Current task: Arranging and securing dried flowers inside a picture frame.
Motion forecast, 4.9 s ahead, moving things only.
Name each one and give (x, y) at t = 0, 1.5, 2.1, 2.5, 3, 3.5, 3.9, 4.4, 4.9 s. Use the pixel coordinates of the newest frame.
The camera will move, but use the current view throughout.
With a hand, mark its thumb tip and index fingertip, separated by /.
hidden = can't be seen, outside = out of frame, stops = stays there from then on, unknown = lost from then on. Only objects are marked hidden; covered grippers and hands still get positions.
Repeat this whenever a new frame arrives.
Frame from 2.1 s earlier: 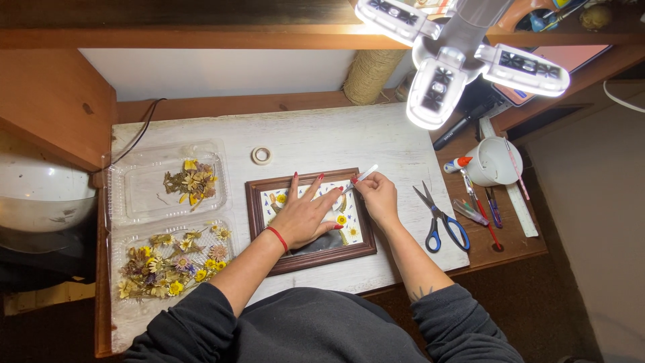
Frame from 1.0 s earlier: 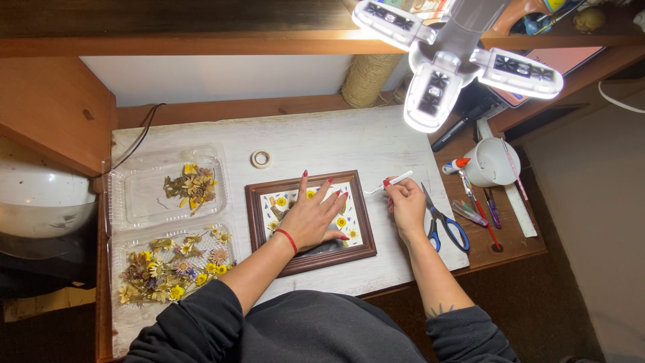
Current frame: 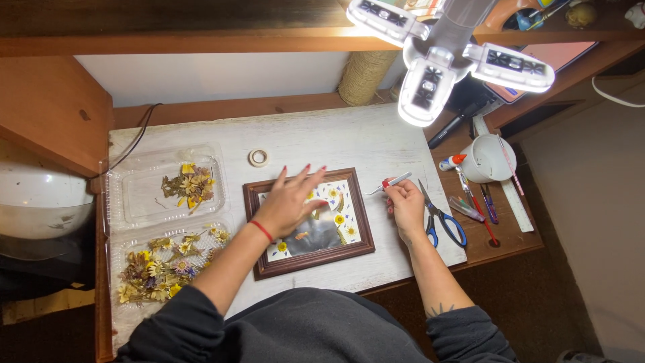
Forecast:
metal tweezers: (389, 184) (382, 197) stops
small roll of white tape: (258, 157) (258, 157) (258, 157) (268, 154) (302, 252) (302, 261) (307, 260) (315, 274) (313, 271)
left hand: (327, 202)/(327, 169) (256, 256)/(257, 244) (260, 181)/(257, 177) (269, 162)/(267, 161) (302, 273)/(298, 263) (295, 270)/(296, 258) (295, 270)/(299, 257) (305, 279)/(313, 265) (320, 290)/(317, 263)
right hand: (386, 187)/(386, 183) (375, 205)/(387, 200) (376, 199)/(378, 194) (386, 215)/(387, 210) (311, 264)/(304, 241) (313, 268)/(304, 253) (320, 269)/(313, 246) (322, 276)/(321, 274) (319, 262)/(318, 259)

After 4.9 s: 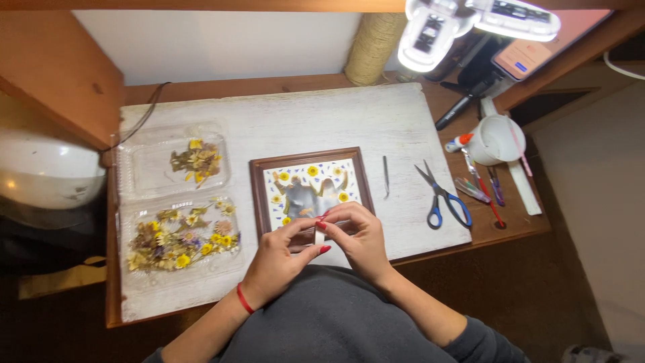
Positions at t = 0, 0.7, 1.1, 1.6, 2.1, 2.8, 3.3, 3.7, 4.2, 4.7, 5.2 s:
small roll of white tape: (319, 236) (316, 227) (315, 232) (313, 237) (312, 238) (314, 247) (314, 246) (303, 221) (266, 131) stops
blue-handled scissors: (439, 192) (437, 187) (436, 188) (438, 195) (376, 235) (369, 238) (372, 237) (382, 227) (438, 191) (431, 185) (433, 184)
left hand: (325, 250)/(323, 224) (319, 243)/(321, 219) (317, 249)/(316, 226) (317, 252)/(317, 224) (316, 249)/(317, 225) (318, 257)/(321, 233) (318, 255)/(322, 235) (312, 238)/(314, 212) (272, 140)/(270, 122) (278, 138)/(276, 122) (326, 175)/(334, 160)
right hand: (325, 224)/(324, 221) (431, 222)/(449, 194) (439, 216)/(454, 192) (443, 216)/(451, 196) (407, 260)/(386, 222) (398, 257)/(376, 226) (395, 256)/(377, 226) (398, 246)/(386, 224) (438, 214)/(457, 188) (429, 212)/(444, 188) (358, 170)/(346, 160)

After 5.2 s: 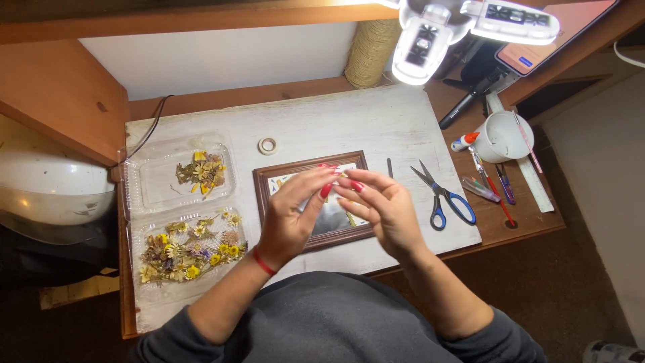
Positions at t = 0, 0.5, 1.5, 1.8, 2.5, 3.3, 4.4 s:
small piece of tape: (339, 173) (337, 188) (340, 190) stops
left hand: (328, 192)/(335, 176) (329, 212)/(336, 191) (332, 213)/(340, 193) stops
right hand: (360, 183)/(348, 172) (350, 196)/(338, 182) (354, 198)/(345, 185) stops

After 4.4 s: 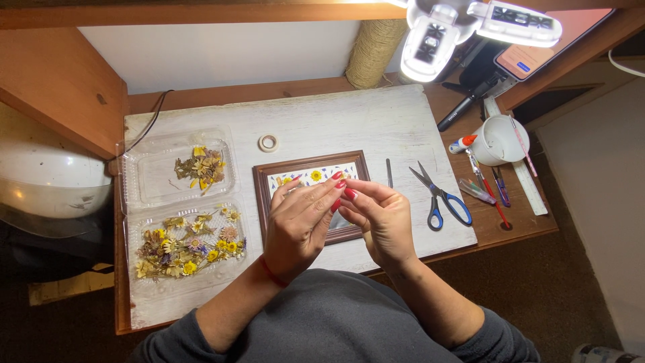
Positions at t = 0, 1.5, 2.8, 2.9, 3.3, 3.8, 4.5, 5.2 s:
right hand: (355, 192)/(347, 181) (356, 195)/(347, 187) (352, 200)/(343, 197) stops

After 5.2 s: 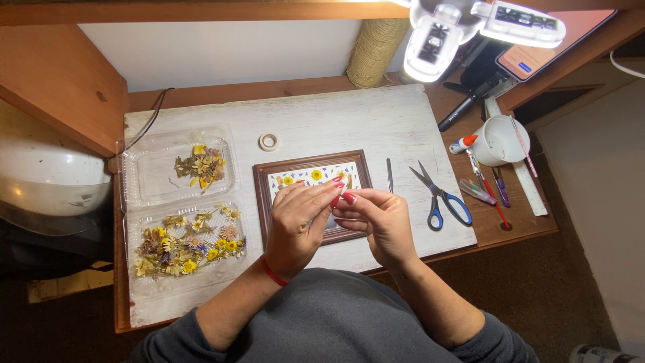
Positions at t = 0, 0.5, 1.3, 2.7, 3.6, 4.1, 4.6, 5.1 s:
metal tweezers: (390, 176) (390, 176) (390, 176) (397, 163) (370, 172) (365, 172) (396, 166) (404, 165)
yellow dried flower: hidden hidden (349, 196) (349, 196) (349, 196) (349, 198) (374, 184) (383, 183)
left hand: (332, 203)/(341, 187) (333, 202)/(340, 189) (324, 192)/(338, 189) (327, 218)/(331, 197) (348, 234)/(351, 200) (348, 237)/(352, 202) (331, 209)/(332, 184) (326, 198)/(331, 187)
right hand: (354, 196)/(343, 195) (350, 196)/(340, 195) (371, 197)/(365, 197) (399, 172)/(402, 173) (367, 178)/(366, 171) (362, 182)/(361, 173) (394, 172)/(392, 162) (401, 169)/(401, 163)

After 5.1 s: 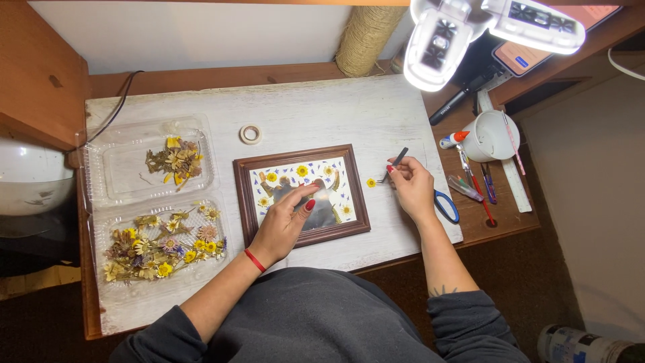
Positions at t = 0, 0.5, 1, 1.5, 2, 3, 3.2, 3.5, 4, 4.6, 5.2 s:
metal tweezers: (393, 166) (405, 163) (374, 166) (363, 174) (354, 179) (357, 179) (357, 178) (358, 177) (352, 181) (354, 180) (361, 185)
left hand: (312, 203)/(318, 189) (304, 198)/(319, 194) (288, 192)/(317, 196) (291, 195)/(323, 203) (290, 196)/(323, 206) (280, 189)/(324, 201) (280, 188)/(326, 203) (280, 188)/(327, 205) (278, 187)/(327, 205) (278, 187)/(314, 189) (314, 218)/(322, 192)
right hand: (390, 169)/(390, 163) (404, 159)/(410, 158) (373, 166)/(372, 159) (354, 183)/(351, 175) (346, 189)/(343, 182) (349, 185)/(347, 183) (349, 186)/(346, 180) (349, 184)/(346, 179) (343, 188)/(343, 186) (345, 187)/(343, 186) (352, 189)/(357, 183)

